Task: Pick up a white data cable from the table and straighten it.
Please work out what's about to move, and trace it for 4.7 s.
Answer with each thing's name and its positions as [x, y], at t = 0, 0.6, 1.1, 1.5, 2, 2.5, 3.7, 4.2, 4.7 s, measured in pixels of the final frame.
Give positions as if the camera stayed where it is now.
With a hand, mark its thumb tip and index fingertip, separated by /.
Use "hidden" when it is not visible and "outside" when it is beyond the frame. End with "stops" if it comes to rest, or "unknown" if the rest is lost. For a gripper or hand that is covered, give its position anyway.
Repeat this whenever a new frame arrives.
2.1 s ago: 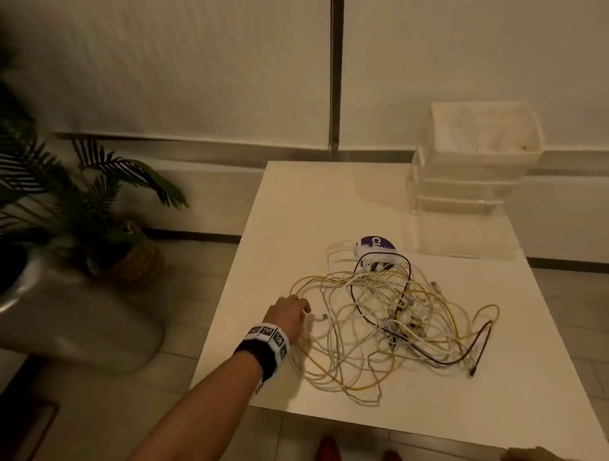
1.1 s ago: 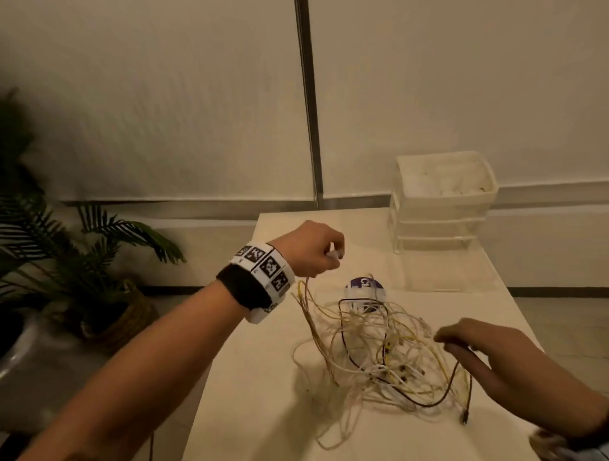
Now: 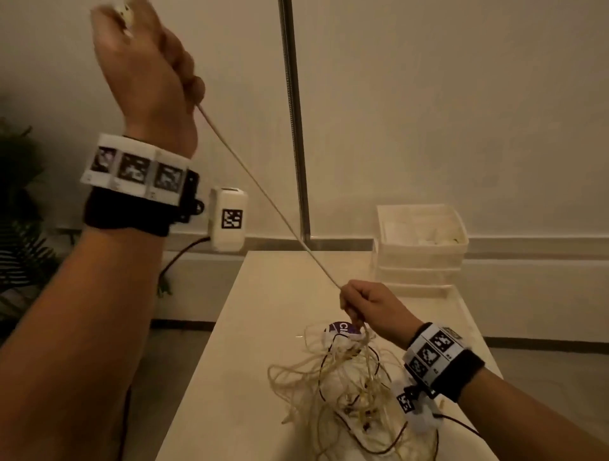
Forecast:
white data cable: [271, 202] [379, 292] [323, 177] [360, 213] [353, 267] hidden [284, 374] [300, 354] [294, 339]
yellow data cable: [357, 399] [357, 399] [357, 399] [357, 399] [357, 399] [357, 399] [357, 399] [334, 386] [352, 362]
left hand: [154, 20]/[161, 36] [373, 255]/[363, 256] [293, 120]/[301, 121] [376, 241]/[386, 237] [348, 253]/[352, 257] unknown
right hand: [342, 285]/[345, 307] [371, 254]/[364, 268] [366, 283]/[357, 299] [383, 240]/[371, 254] [386, 324]/[373, 339] unknown

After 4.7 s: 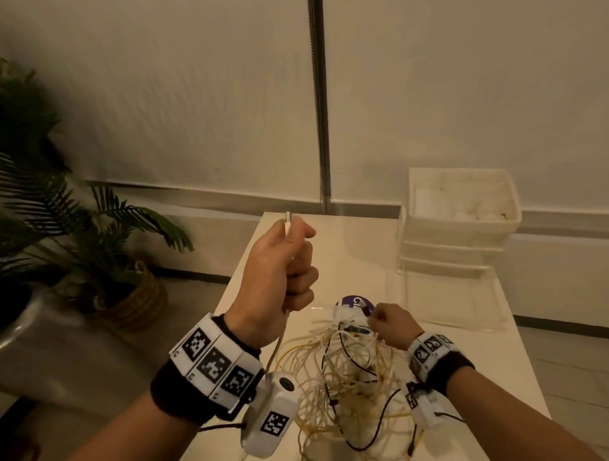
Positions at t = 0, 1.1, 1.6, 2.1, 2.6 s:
white data cable: [278, 347] [312, 169] [251, 309] [341, 200] [279, 332]
yellow data cable: [357, 356] [246, 304] [224, 322] [286, 373] [309, 215]
tangled pile of cables: [347, 385] [289, 394] [322, 406] [339, 431] [342, 405]
left hand: [306, 221]/[309, 239] [334, 150]/[350, 186] [349, 199]/[336, 215] [365, 214]/[355, 242] [282, 75]/[289, 95]
right hand: [369, 319]/[373, 326] [346, 204]/[339, 214] [365, 272]/[373, 304] [373, 247]/[372, 263] [370, 273]/[365, 296]

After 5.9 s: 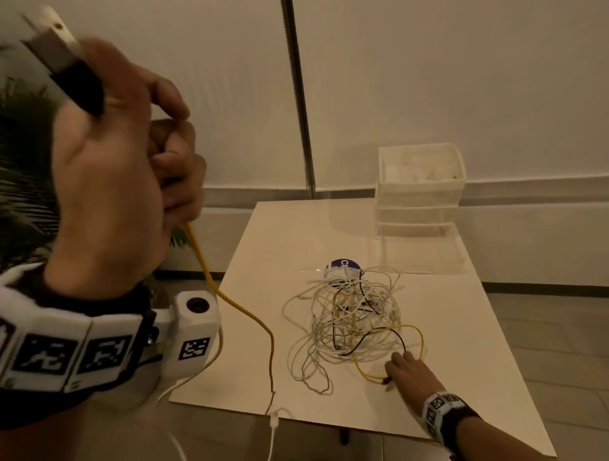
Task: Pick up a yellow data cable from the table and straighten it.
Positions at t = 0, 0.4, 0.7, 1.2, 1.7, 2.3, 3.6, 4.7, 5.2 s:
white data cable: [214, 356] [247, 269] [294, 240] [301, 152] [237, 238] [288, 302] [282, 299] hidden hidden
yellow data cable: [243, 312] [267, 300] [308, 270] [322, 276] [284, 191] [268, 315] [327, 307] hidden hidden
black data cable: [371, 333] [349, 295] [314, 226] [313, 213] [276, 165] [316, 259] [326, 213] hidden hidden
tangled pile of cables: [350, 323] [342, 316] [330, 304] [328, 305] [338, 315] [343, 299] [345, 307] [314, 315] [314, 315]
left hand: [142, 85]/[158, 151] [247, 117]/[275, 160] [334, 150]/[331, 163] [337, 138]/[351, 152] [182, 11]/[212, 45] [358, 208]/[342, 223] [337, 182]/[347, 182] unknown
right hand: [415, 421]/[399, 390] [389, 257]/[379, 257] [352, 170]/[338, 181] [336, 161]/[322, 150] [339, 238]/[335, 252] [349, 210]/[343, 221] [359, 207]/[347, 214] unknown

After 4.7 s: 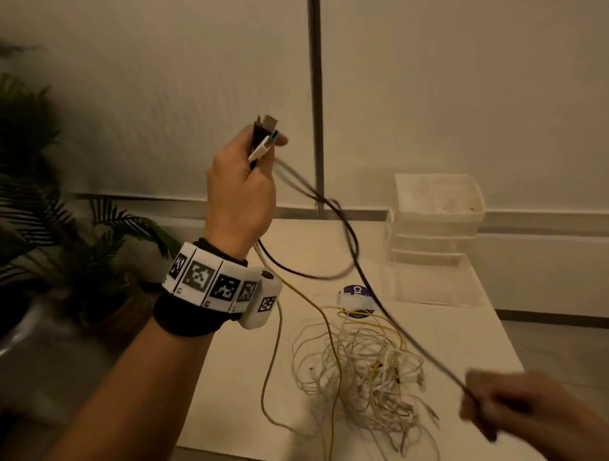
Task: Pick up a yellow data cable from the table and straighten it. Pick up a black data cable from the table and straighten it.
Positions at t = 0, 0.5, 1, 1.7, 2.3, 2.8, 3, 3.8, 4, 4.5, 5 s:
white data cable: hidden hidden hidden outside [275, 408] [244, 403] [260, 381] [330, 291] [326, 290] [277, 346] [238, 361]
yellow data cable: hidden hidden hidden [311, 435] [351, 405] [322, 379] [331, 377] [343, 356] [336, 359] [324, 272] [298, 355]
black data cable: hidden hidden hidden [317, 439] [366, 403] [332, 374] [338, 372] [339, 312] [339, 317] [335, 311] [311, 356]
white data cable: [390, 394] [390, 394] [390, 394] [394, 401] [414, 285] [404, 258] [391, 277] [385, 269] [385, 269] [362, 237] [363, 240]

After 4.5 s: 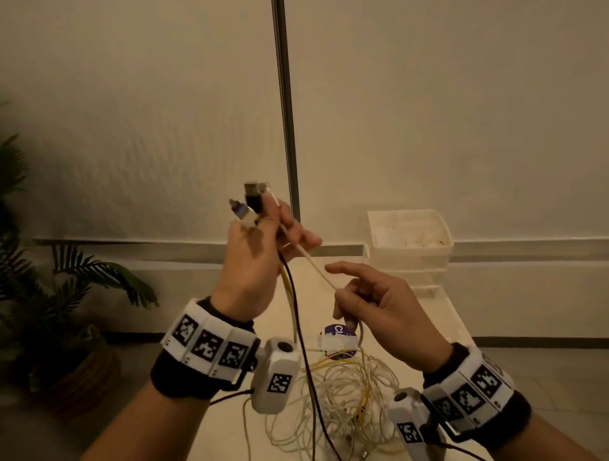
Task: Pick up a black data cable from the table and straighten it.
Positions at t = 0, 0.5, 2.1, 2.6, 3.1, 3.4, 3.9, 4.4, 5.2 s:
white data cable: [245, 418] [201, 442] [242, 409] [208, 432] outside outside outside outside outside
yellow data cable: [295, 328] [269, 427] [285, 395] [254, 410] outside outside outside outside outside
black data cable: [307, 371] [282, 427] [322, 381] [303, 378] [250, 452] outside outside outside outside
white data cable: [333, 285] [336, 286] [363, 294] [328, 279] [261, 328] [282, 341] [314, 455] [304, 455] [293, 393]
white data cable: hidden hidden hidden hidden [374, 429] [374, 429] [374, 429] [374, 431] [384, 415]
left hand: [272, 196]/[292, 220] [349, 261]/[337, 262] [324, 232]/[348, 223] [254, 189]/[257, 193] [181, 168]/[201, 201] [142, 152]/[173, 198] [239, 211]/[262, 260] [242, 251]/[229, 323] [331, 271]/[316, 295]
right hand: [340, 292]/[326, 273] [350, 288]/[350, 303] [366, 221]/[346, 225] [390, 358]/[376, 372] outside outside outside [376, 440]/[374, 443] [387, 408]/[393, 410]

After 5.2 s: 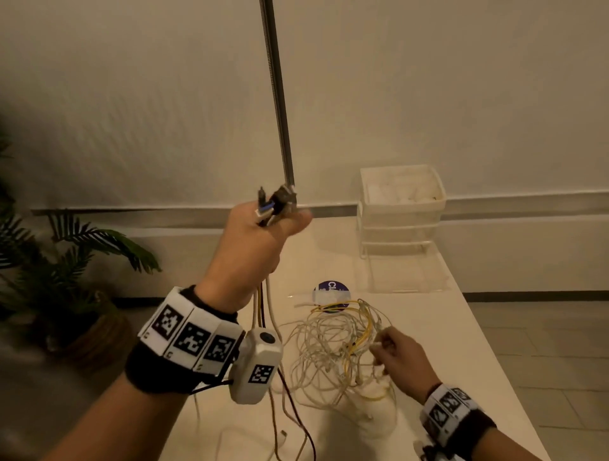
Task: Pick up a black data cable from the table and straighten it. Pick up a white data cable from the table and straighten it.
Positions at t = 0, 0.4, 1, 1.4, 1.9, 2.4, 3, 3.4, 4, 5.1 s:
white data cable: [197, 409] [220, 370] [271, 185] [272, 178] [251, 229] [225, 295] hidden hidden [204, 326] [224, 361]
yellow data cable: [272, 409] [302, 337] [291, 284] [302, 281] [284, 261] [261, 287] [300, 304] [286, 309] [288, 312] [313, 332]
black data cable: [290, 399] [323, 333] [305, 296] [318, 285] [315, 293] [291, 277] [312, 301] [295, 298] [300, 303] [310, 323]
white data cable: [274, 328] [299, 306] [308, 274] [319, 272] [299, 277] [250, 297] [281, 309] [249, 327] [264, 330] [281, 343]
white data cable: [366, 352] [372, 294] [343, 255] [344, 257] [314, 215] [298, 237] [344, 208] [334, 207] [304, 213] [333, 224]
tangled pile of cables: [338, 354] [341, 344] [338, 316] [339, 314] [333, 329] [344, 339] [345, 320] [345, 333] [346, 349] [359, 351]
left hand: [306, 212]/[288, 233] [311, 218]/[300, 212] [317, 169]/[314, 194] [332, 181]/[327, 177] [273, 143]/[290, 170] [230, 88]/[237, 109] [308, 191]/[319, 199] [276, 165]/[279, 128] [250, 138]/[255, 144] [266, 174]/[281, 172]
right hand: [371, 347]/[376, 349] [375, 233]/[363, 241] [324, 196]/[319, 191] [327, 197]/[339, 194] [324, 235]/[321, 232] [343, 271]/[356, 295] [356, 231]/[351, 258] [360, 245]/[359, 271] [340, 260]/[337, 283] [361, 256]/[356, 276]

